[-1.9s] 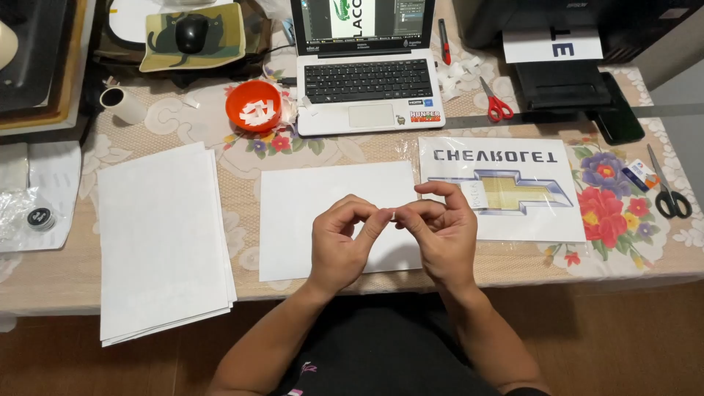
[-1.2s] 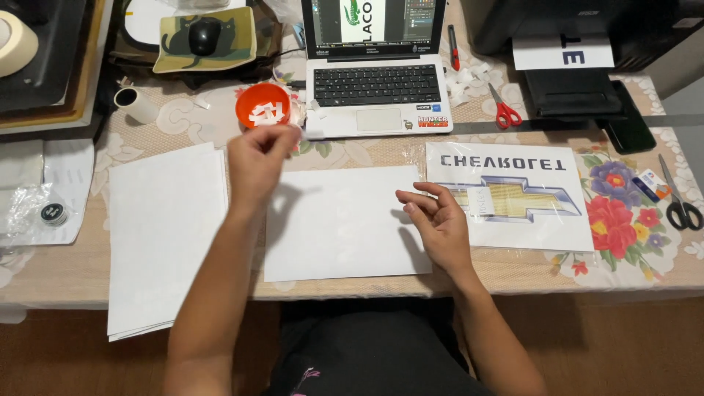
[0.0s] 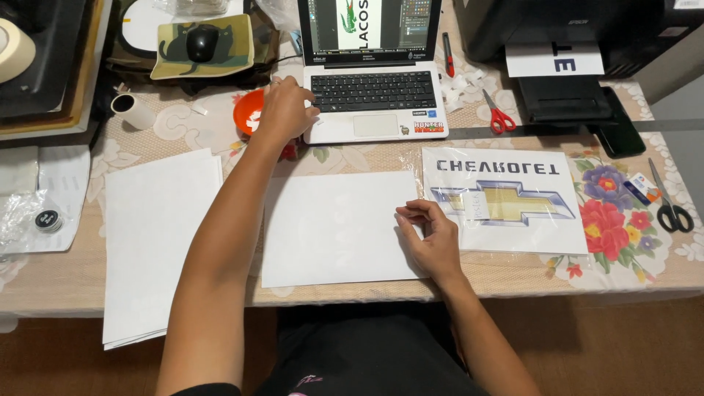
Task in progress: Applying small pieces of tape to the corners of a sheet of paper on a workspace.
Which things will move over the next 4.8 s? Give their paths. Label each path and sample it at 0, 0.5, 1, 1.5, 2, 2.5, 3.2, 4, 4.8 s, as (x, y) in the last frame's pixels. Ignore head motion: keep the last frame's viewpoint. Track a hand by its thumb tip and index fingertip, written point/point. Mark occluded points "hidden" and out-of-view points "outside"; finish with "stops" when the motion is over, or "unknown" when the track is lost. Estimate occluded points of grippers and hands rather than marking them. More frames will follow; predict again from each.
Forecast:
single white paper sheet: (344, 228) (344, 228) (344, 228) (344, 228) (343, 227) (345, 234) (343, 268) stops
small white tape strip: (317, 121) (319, 124) (336, 150) (352, 175) (335, 159) stops
left hand: (315, 111)/(312, 100) (310, 113)/(311, 107) (330, 130)/(331, 130) (348, 161)/(354, 162) (323, 145)/(324, 139) (392, 191)/(387, 164) (412, 220)/(412, 211) (413, 223)/(409, 216) (411, 223)/(408, 216)
right hand: (398, 220)/(406, 205) (399, 219)/(407, 207) (411, 214)/(425, 196) (420, 213)/(441, 183) (410, 211)/(432, 179) (432, 217)/(446, 182) (420, 268)/(406, 260) (416, 264)/(412, 260) (416, 256)/(400, 254)

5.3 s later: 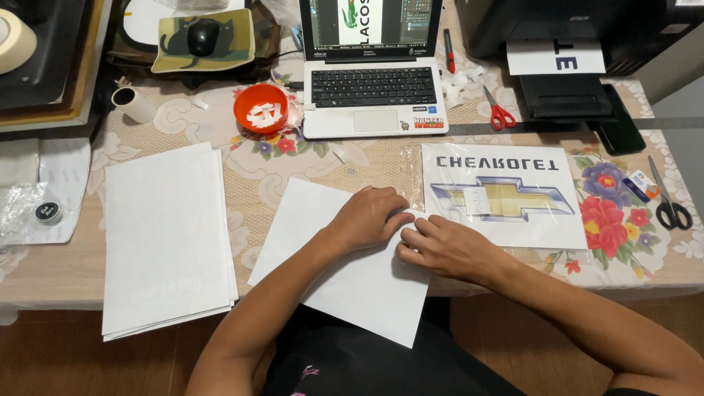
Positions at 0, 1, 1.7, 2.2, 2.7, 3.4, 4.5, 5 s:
single white paper sheet: (342, 259) (341, 257) (340, 257) (340, 256) (339, 256) (340, 255) (334, 243) (334, 243)
left hand: (410, 215)/(405, 209) (409, 213)/(404, 207) (409, 214)/(403, 208) (407, 215)/(402, 208) (407, 216)/(403, 208) (408, 217)/(404, 209) (398, 201)/(393, 193) (399, 203)/(393, 196)
right hand: (416, 246)/(408, 247) (410, 256)/(410, 252) (421, 245)/(403, 249) (420, 245)/(405, 248) (412, 246)/(401, 244) (415, 245)/(399, 244) (408, 240)/(410, 232) (415, 233)/(402, 233)

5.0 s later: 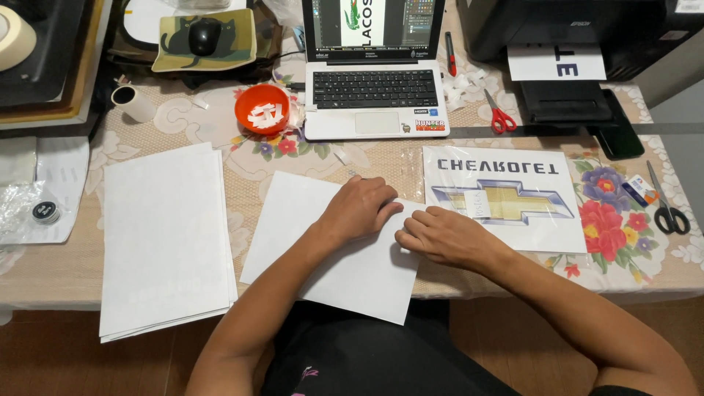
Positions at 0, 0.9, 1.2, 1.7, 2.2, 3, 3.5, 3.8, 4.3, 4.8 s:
single white paper sheet: (334, 244) (329, 242) (329, 244) (329, 244) (331, 246) (334, 238) (339, 244) (335, 235) (322, 228) (310, 216)
left hand: (400, 205)/(394, 198) (393, 198)/(387, 192) (396, 203)/(391, 197) (396, 206)/(391, 200) (396, 207)/(392, 199) (394, 194)/(391, 187) (413, 290)/(408, 212) (425, 331)/(416, 258) (336, 279)/(337, 244) (338, 259)/(334, 238)
right hand: (416, 236)/(403, 235) (416, 224)/(422, 224) (409, 224)/(416, 225) (412, 231)/(417, 226) (425, 232)/(432, 229) (433, 229)/(428, 225) (429, 209)/(426, 211) (422, 204)/(423, 204) (393, 197)/(406, 209) (402, 206)/(418, 206)

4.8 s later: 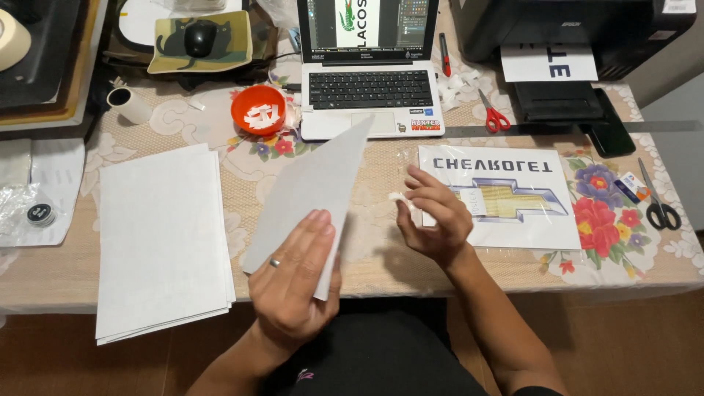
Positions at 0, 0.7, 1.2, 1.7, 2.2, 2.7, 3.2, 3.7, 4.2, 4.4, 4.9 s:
single white paper sheet: (308, 209) (336, 240) stops
small white tape strip: (341, 153) (341, 153) (361, 165) (380, 176) (380, 206) (383, 187) (385, 178) (384, 174) (384, 176) (385, 177) (389, 182)
small translucent tape piece: (398, 199) (418, 194) (411, 202) (399, 203) hidden hidden hidden hidden hidden hidden hidden
left hand: (336, 253)/(332, 231) (354, 187)/(352, 175) (334, 150)/(338, 153) (367, 182)/(369, 183) (371, 199)/(386, 197) (377, 195)/(375, 177) (377, 182)/(363, 171) (377, 182)/(364, 170) (377, 185)/(367, 173) (376, 185)/(368, 173) (381, 192)/(371, 178)
right hand: (399, 201)/(415, 200) (421, 201)/(439, 181) (410, 203)/(422, 188) (394, 205)/(402, 198) (384, 209)/(391, 202) (387, 190)/(396, 185) (383, 184)/(391, 179) (381, 181)/(388, 177) (380, 185)/(388, 179) (381, 185)/(389, 180) (387, 187)/(399, 181)

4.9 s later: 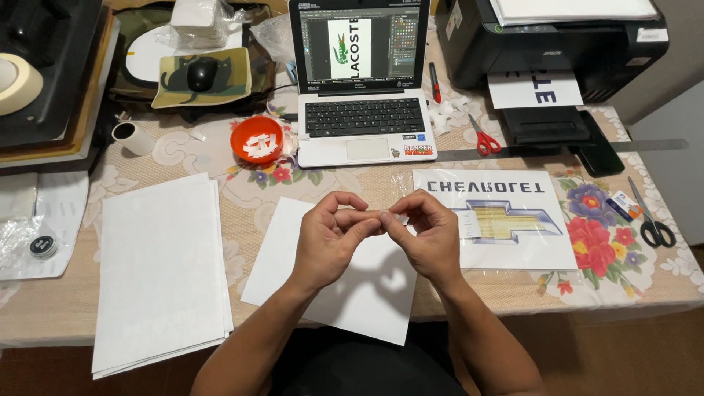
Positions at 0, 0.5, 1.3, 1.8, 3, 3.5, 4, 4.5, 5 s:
small white tape strip: (382, 215) (390, 219) (386, 220) (387, 225) (387, 225) (393, 240) (391, 240) (385, 244) (387, 248)
left hand: (375, 221)/(366, 208) (380, 227)/(367, 208) (380, 224)/(374, 210) (381, 223)/(367, 207) (378, 227)/(354, 210) (391, 235)/(386, 239) (381, 225)/(381, 237) (382, 232)/(377, 247) (379, 231)/(375, 249)
right hand: (381, 216)/(393, 210) (382, 221)/(410, 206) (383, 224)/(403, 203) (391, 227)/(405, 197) (382, 233)/(388, 232) (381, 250)/(398, 245) (397, 244)/(391, 246) (381, 248)/(387, 270) (390, 259)/(377, 269)

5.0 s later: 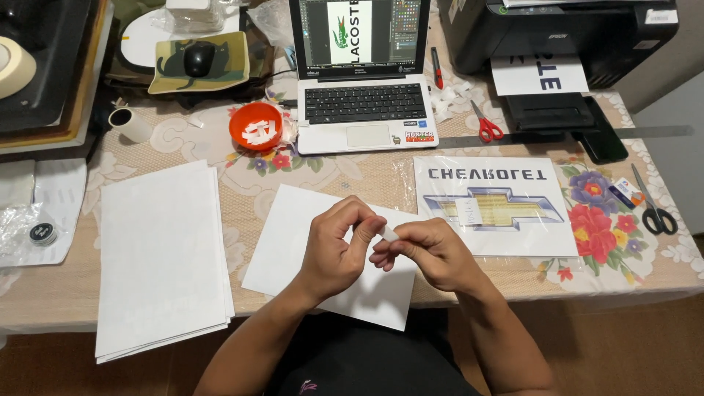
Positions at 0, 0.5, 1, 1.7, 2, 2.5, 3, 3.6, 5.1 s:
small white tape strip: (388, 233) (381, 227) (374, 226) (393, 209) (397, 212) (400, 215) (389, 216) (380, 224) hidden
left hand: (381, 216)/(376, 234) (377, 210)/(371, 227) (366, 202)/(362, 222) (392, 224)/(391, 230) (389, 229)/(386, 240) (395, 227)/(396, 235) (381, 225)/(380, 227) (368, 224)/(372, 235) (317, 180)/(318, 183)
right hand: (392, 244)/(378, 254) (383, 238)/(383, 242) (386, 243)/(378, 240) (400, 217)/(391, 219) (391, 217)/(381, 218) (400, 214)/(387, 218) (420, 204)/(408, 210) (392, 218)/(391, 220) (412, 214)/(406, 205)

